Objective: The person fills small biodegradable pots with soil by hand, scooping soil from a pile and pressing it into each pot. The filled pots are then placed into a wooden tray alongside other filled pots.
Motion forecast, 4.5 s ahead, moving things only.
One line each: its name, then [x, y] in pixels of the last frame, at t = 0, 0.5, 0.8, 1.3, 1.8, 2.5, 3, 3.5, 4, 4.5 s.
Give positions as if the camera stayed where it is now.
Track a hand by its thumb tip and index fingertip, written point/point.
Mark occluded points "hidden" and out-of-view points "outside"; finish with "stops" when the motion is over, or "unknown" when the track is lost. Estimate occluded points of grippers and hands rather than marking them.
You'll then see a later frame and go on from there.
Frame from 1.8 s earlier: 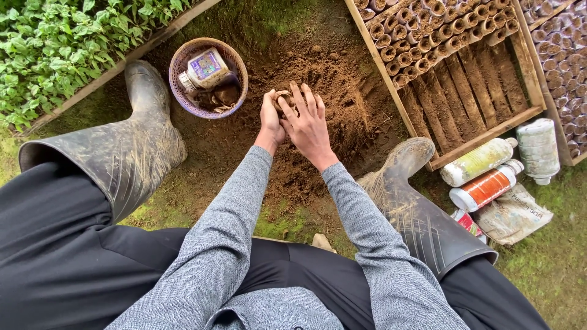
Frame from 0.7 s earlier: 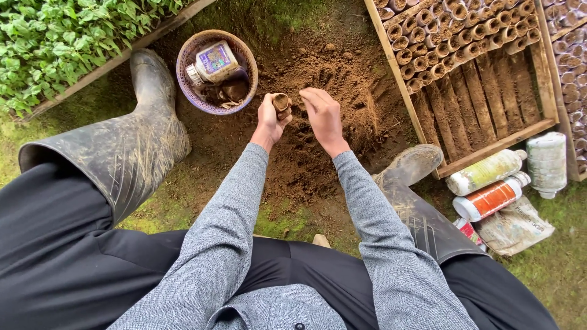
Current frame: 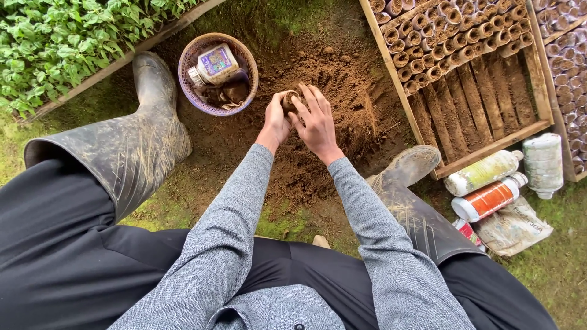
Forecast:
right hand: [289, 110]/[293, 96] [286, 111]/[287, 95] [285, 111]/[287, 94] [287, 116]/[285, 98] [305, 121]/[299, 107] [286, 106]/[299, 78] [284, 115]/[283, 96] stops

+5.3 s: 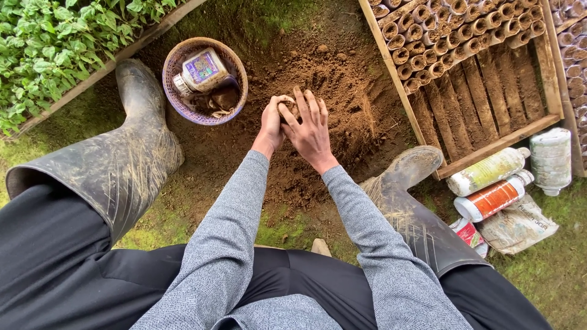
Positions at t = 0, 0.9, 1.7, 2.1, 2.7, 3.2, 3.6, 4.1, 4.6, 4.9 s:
small brown biodegradable pot: [286, 108] [284, 114] [287, 113] [285, 115] [276, 115] [273, 116] [280, 116] [283, 115] [288, 109] [288, 111]
left hand: [282, 95]/[292, 103] [280, 101]/[288, 104] [282, 101]/[290, 104] [280, 104]/[290, 109] [272, 105]/[280, 108] [267, 106]/[274, 107] [276, 104]/[285, 109] [279, 104]/[286, 105] stops
right hand: [281, 121]/[281, 103] [281, 125]/[281, 109] [282, 122]/[283, 111] [282, 123]/[283, 112] [296, 118]/[293, 104] [310, 124]/[306, 120] [277, 122]/[281, 101] [281, 128]/[284, 106] [284, 123]/[284, 105] [285, 123]/[284, 103]

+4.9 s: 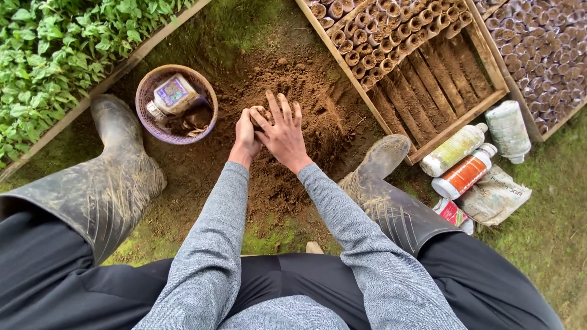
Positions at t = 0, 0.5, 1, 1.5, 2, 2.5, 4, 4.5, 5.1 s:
small brown biodegradable pot: [259, 116] [257, 117] [255, 119] [253, 119] [261, 123] [414, 48] [445, 37] [440, 39] [437, 39]
left hand: [250, 109]/[260, 110] [249, 109]/[259, 111] [246, 112]/[256, 111] [246, 110]/[255, 109] [254, 92]/[275, 112] [270, 106]/[276, 111] [250, 142]/[241, 123] [254, 140]/[243, 123] [248, 144]/[242, 126]
right hand: [257, 129]/[252, 109] [255, 130]/[251, 109] [254, 131]/[254, 112] [254, 129]/[254, 105] [262, 132]/[256, 114] [416, 49]/[425, 38] [444, 37]/[458, 24] [442, 37]/[450, 30] [441, 66]/[453, 57]

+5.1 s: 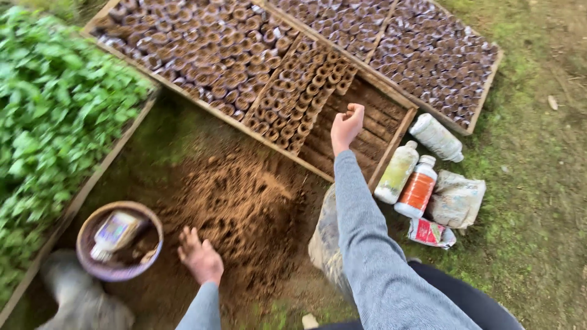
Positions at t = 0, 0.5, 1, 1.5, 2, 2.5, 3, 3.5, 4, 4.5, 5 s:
small brown biodegradable pot: hidden hidden hidden hidden hidden [172, 229] [208, 210] [206, 223] [200, 222] [199, 215] [201, 212]
left hand: [204, 242]/[193, 228] [205, 241]/[211, 231] [170, 230]/[203, 221] [179, 260]/[181, 255] [184, 262]/[184, 258] [179, 238]/[182, 235] [203, 214]/[205, 209] [196, 221]/[203, 216] [190, 217]/[197, 214] [189, 218]/[195, 217] [195, 217]/[195, 216]
right hand: [344, 116]/[348, 107] [217, 227]/[210, 221] [219, 236]/[203, 224] [149, 253]/[146, 248] [142, 246]/[147, 243] [178, 227]/[178, 227] [217, 221]/[220, 217] [211, 216]/[211, 218] [198, 224]/[207, 210] [199, 221]/[204, 218] [209, 216]/[208, 218]

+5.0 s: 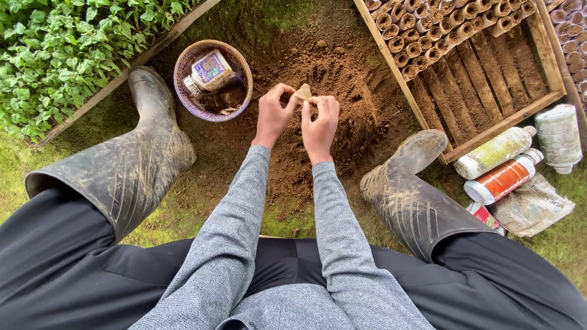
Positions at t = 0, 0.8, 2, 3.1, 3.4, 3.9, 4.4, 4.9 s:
small brown biodegradable pot: [303, 93] [300, 102] [294, 97] [293, 96] [289, 96] [291, 102] [292, 98] [283, 93]
left hand: [295, 96]/[295, 94] [299, 99]/[301, 97] [293, 96]/[290, 76] [288, 92]/[284, 71] [292, 100]/[285, 71] [284, 111]/[290, 78] [281, 94]/[285, 78] [269, 93]/[262, 67]
right hand: [308, 101]/[306, 103] [309, 95]/[303, 97] [306, 92]/[303, 94] [306, 92]/[302, 95] [303, 96]/[298, 98] [306, 94]/[303, 97] [291, 96]/[291, 95] [324, 97]/[320, 80]

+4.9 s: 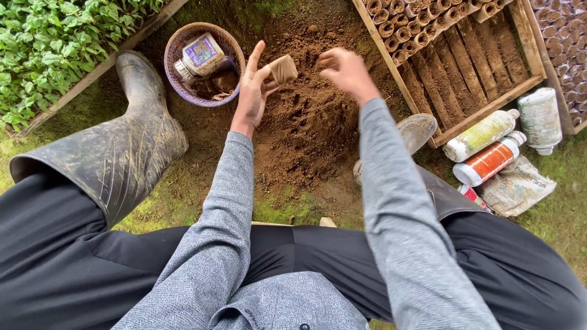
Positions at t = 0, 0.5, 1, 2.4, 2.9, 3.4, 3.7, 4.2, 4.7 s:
small brown biodegradable pot: [283, 70] [273, 74] [259, 71] [293, 98] [294, 98] [292, 98] [287, 100] [288, 100] [283, 105]
left hand: [269, 68]/[261, 42] [262, 62]/[249, 35] [239, 55]/[238, 35] [298, 118]/[298, 117] [293, 120]/[294, 118] [292, 119]/[294, 119] [288, 120]/[289, 122] [290, 121]/[291, 121] [287, 122]/[288, 125]
right hand: [323, 74]/[319, 58] [357, 82]/[350, 75] [302, 98]/[306, 90] [307, 87]/[303, 78] [303, 105]/[293, 87] [303, 100]/[293, 89] [306, 108]/[299, 79] [299, 104]/[292, 92] [303, 88]/[284, 74]

